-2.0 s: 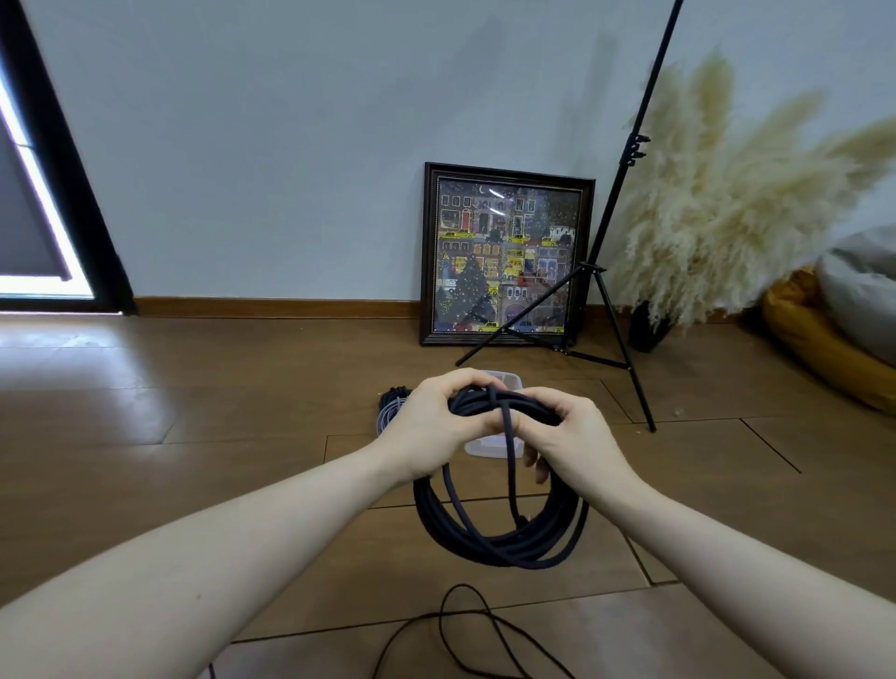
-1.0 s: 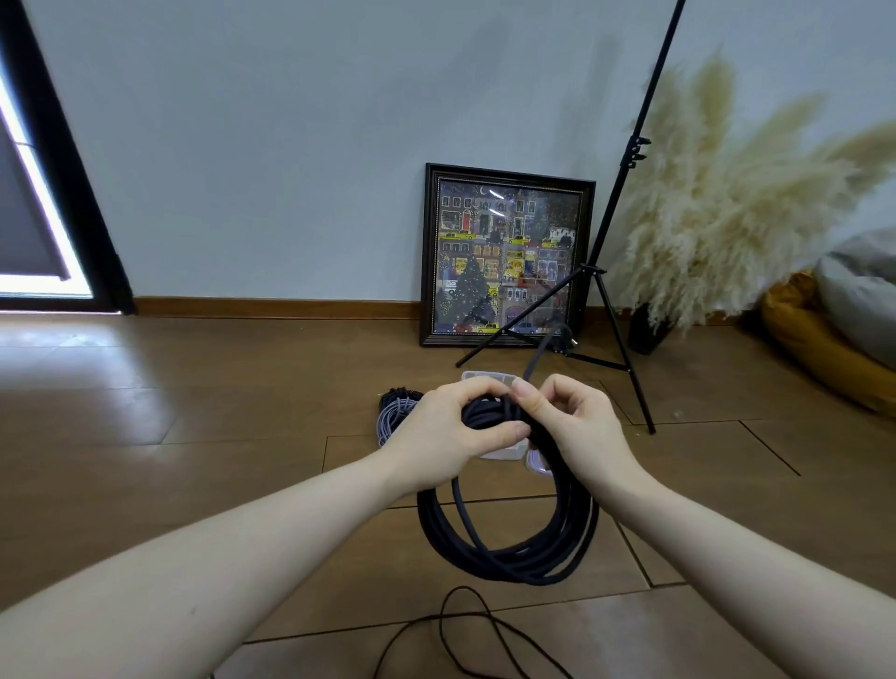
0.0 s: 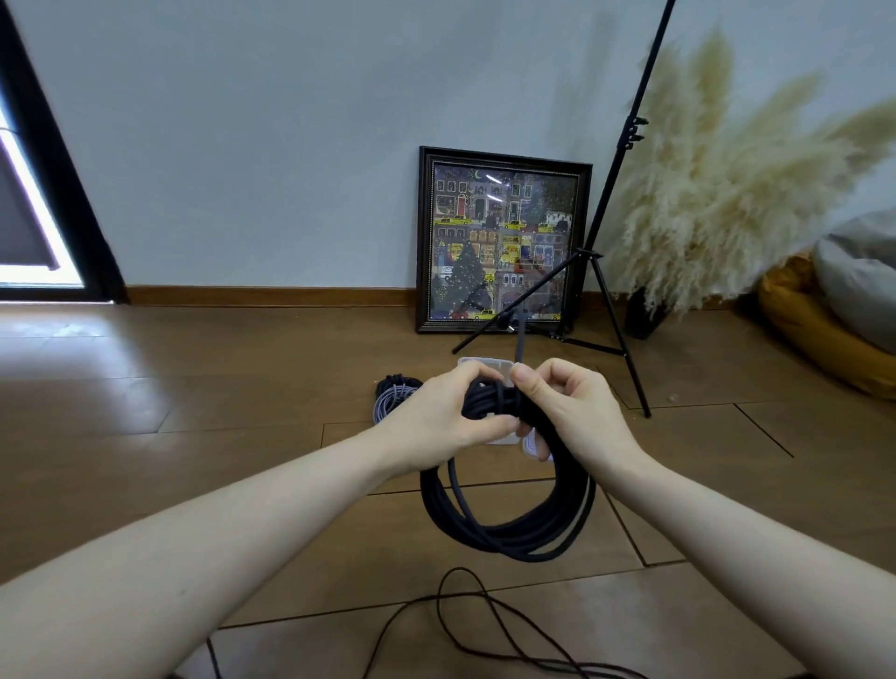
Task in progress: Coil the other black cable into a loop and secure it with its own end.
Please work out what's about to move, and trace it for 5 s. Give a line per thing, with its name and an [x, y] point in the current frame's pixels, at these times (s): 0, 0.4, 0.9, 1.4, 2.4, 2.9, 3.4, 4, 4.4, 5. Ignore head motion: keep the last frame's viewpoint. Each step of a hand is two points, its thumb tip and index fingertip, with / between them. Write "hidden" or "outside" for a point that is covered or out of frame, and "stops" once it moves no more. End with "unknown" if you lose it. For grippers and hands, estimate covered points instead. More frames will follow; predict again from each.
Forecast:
thick black coiled cable: [507, 470] [504, 472] [504, 472] [501, 474] [503, 461] [500, 463] [492, 462] [506, 452] [510, 449] [501, 455]
left hand: [517, 418]/[509, 384] [523, 427]/[514, 385] [521, 428]/[521, 352] [520, 427]/[510, 396] [510, 409]/[499, 379] [514, 398]/[501, 384] [500, 402]/[494, 385] [506, 397]/[499, 375] [509, 392]/[500, 368] [516, 412]/[512, 372]
right hand: [513, 367]/[527, 400] [510, 363]/[535, 402] [507, 364]/[533, 401] [505, 369]/[525, 402] [495, 435]/[508, 381] [478, 436]/[518, 385] [497, 390]/[497, 398] [513, 394]/[504, 381] [484, 426]/[513, 372] [509, 398]/[523, 396]

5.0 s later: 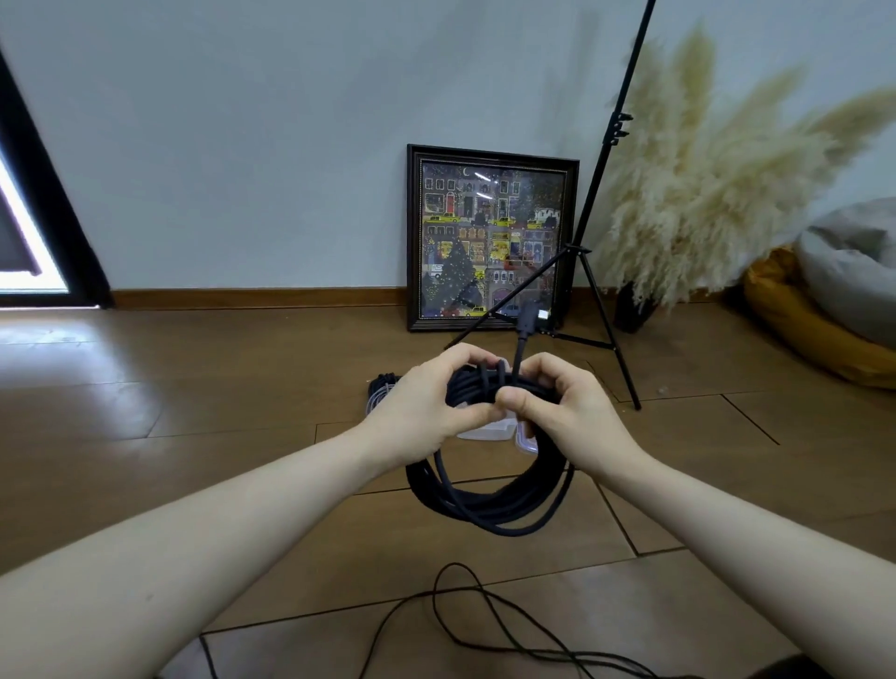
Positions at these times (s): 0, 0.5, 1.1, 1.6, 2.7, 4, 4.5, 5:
thick black coiled cable: [490, 449] [496, 451] [519, 452] [500, 440] [500, 436] [506, 459] stops
left hand: [504, 407]/[500, 367] [521, 425]/[498, 339] [499, 450]/[500, 346] [466, 407]/[494, 338] [470, 399]/[492, 361] [500, 421]/[501, 366] [494, 392]/[502, 372] [497, 403]/[501, 372]
right hand: [497, 392]/[511, 391] [505, 372]/[498, 365] [526, 368]/[513, 364] [513, 365]/[501, 358] [533, 350]/[497, 342] [527, 382]/[513, 376] [529, 374]/[503, 366] [533, 369]/[506, 374]

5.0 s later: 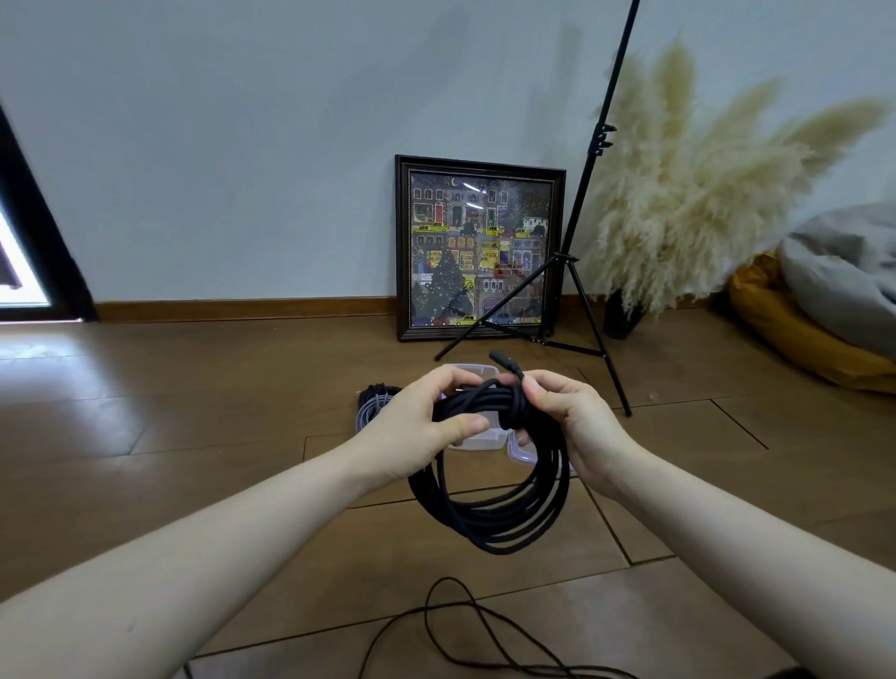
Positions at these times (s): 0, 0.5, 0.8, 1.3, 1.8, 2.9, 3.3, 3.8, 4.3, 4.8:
left hand: [484, 417]/[488, 385] [494, 437]/[499, 375] [488, 428]/[486, 384] [461, 416]/[490, 375] [459, 366]/[486, 360] [474, 435]/[459, 401] [505, 438]/[457, 421] [490, 409]/[481, 388] [486, 392]/[487, 368] [490, 396]/[490, 365]
right hand: [520, 381]/[493, 386] [510, 373]/[496, 383] [511, 374]/[499, 386] [531, 365]/[517, 380] [523, 368]/[511, 384] [499, 378]/[479, 391] [507, 375]/[486, 386] [503, 377]/[491, 367] [505, 386]/[486, 372] [498, 380]/[500, 384]

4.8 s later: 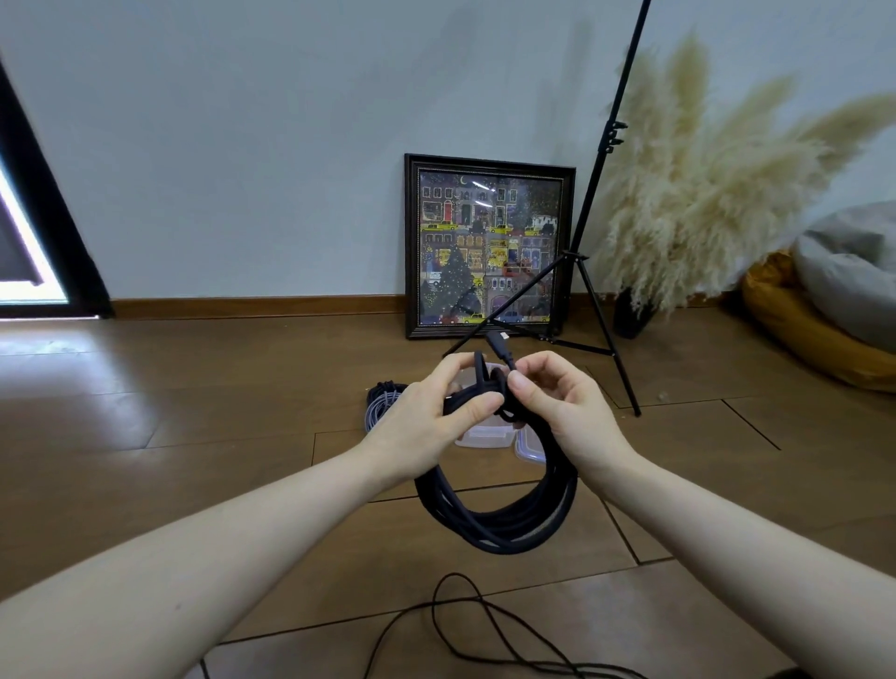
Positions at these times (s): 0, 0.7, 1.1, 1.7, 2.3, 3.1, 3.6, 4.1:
left hand: [499, 393]/[498, 362] [498, 398]/[484, 391] [498, 404]/[475, 407] [525, 449]/[496, 418] [505, 405]/[477, 412] [527, 434]/[515, 375] [504, 413]/[486, 379] [507, 410]/[486, 380]
right hand: [507, 377]/[508, 381] [505, 378]/[510, 390] [503, 378]/[511, 389] [525, 348]/[530, 369] [506, 359]/[493, 371] [533, 327]/[536, 359] [497, 370]/[499, 359] [506, 365]/[510, 365]

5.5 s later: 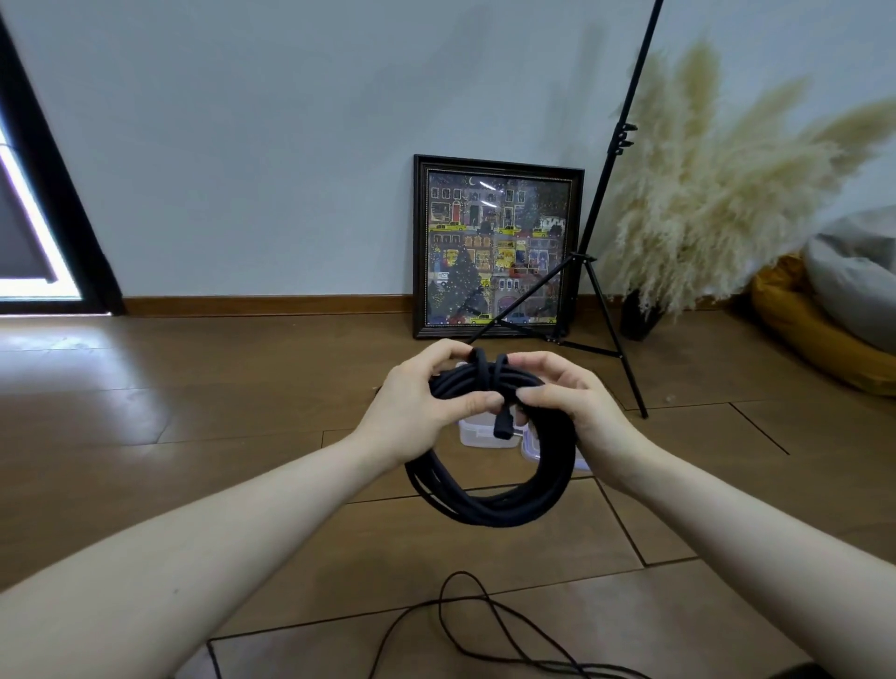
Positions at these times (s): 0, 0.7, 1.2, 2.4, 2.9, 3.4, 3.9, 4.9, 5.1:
left hand: [501, 397]/[483, 361] [504, 390]/[483, 373] [501, 393]/[484, 378] [490, 381]/[489, 353] [495, 382]/[489, 336] [491, 393]/[490, 361] [493, 378]/[505, 356] [494, 370]/[499, 341] [491, 364]/[495, 335]
right hand: [508, 398]/[498, 368] [495, 391]/[504, 357] [508, 375]/[494, 352] [505, 365]/[494, 359] [503, 367]/[488, 358] [502, 376]/[491, 372] [514, 378]/[511, 371] [507, 387]/[511, 350] [512, 381]/[507, 352]

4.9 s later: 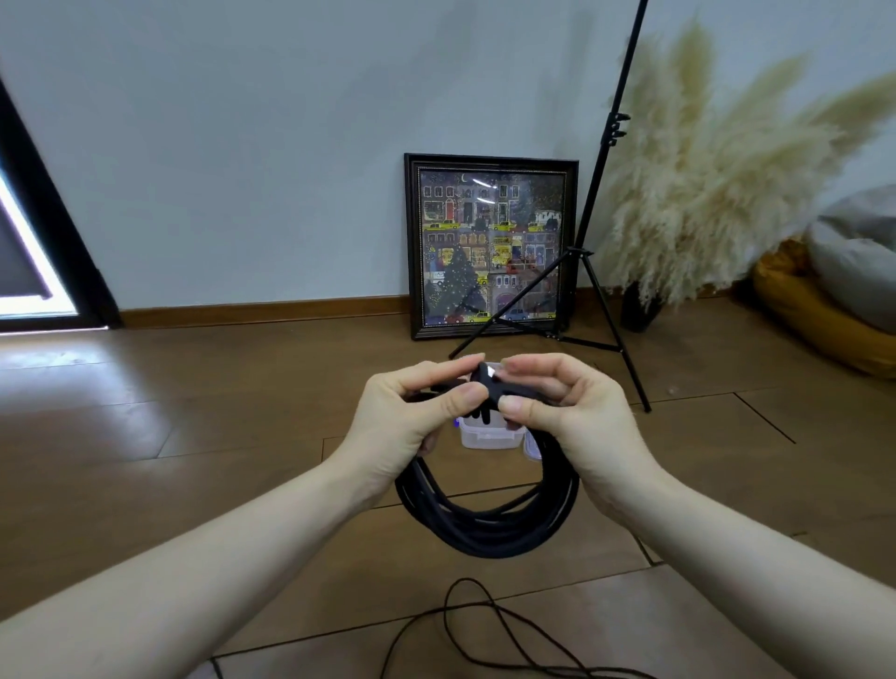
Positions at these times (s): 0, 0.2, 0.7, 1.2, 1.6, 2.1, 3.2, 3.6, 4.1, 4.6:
thick black coiled cable: [487, 465] [488, 466] [493, 478] [497, 470] [493, 459] [498, 447] [481, 477] [474, 485] [473, 517] [484, 519]
left hand: [480, 391]/[486, 358] [477, 386]/[482, 353] [483, 405]/[487, 378] [480, 388]/[487, 359] [479, 383]/[479, 360] [486, 378]/[494, 354] [493, 407]/[484, 372] [481, 407]/[478, 382] [490, 422]/[500, 390] [496, 417]/[503, 392]
right hand: [497, 406]/[500, 367] [501, 399]/[494, 371] [509, 410]/[492, 397] [504, 400]/[500, 383] [507, 390]/[490, 362] [514, 381]/[495, 343] [485, 404]/[486, 368] [494, 390]/[487, 379] [489, 412]/[492, 402] [501, 402]/[513, 398]

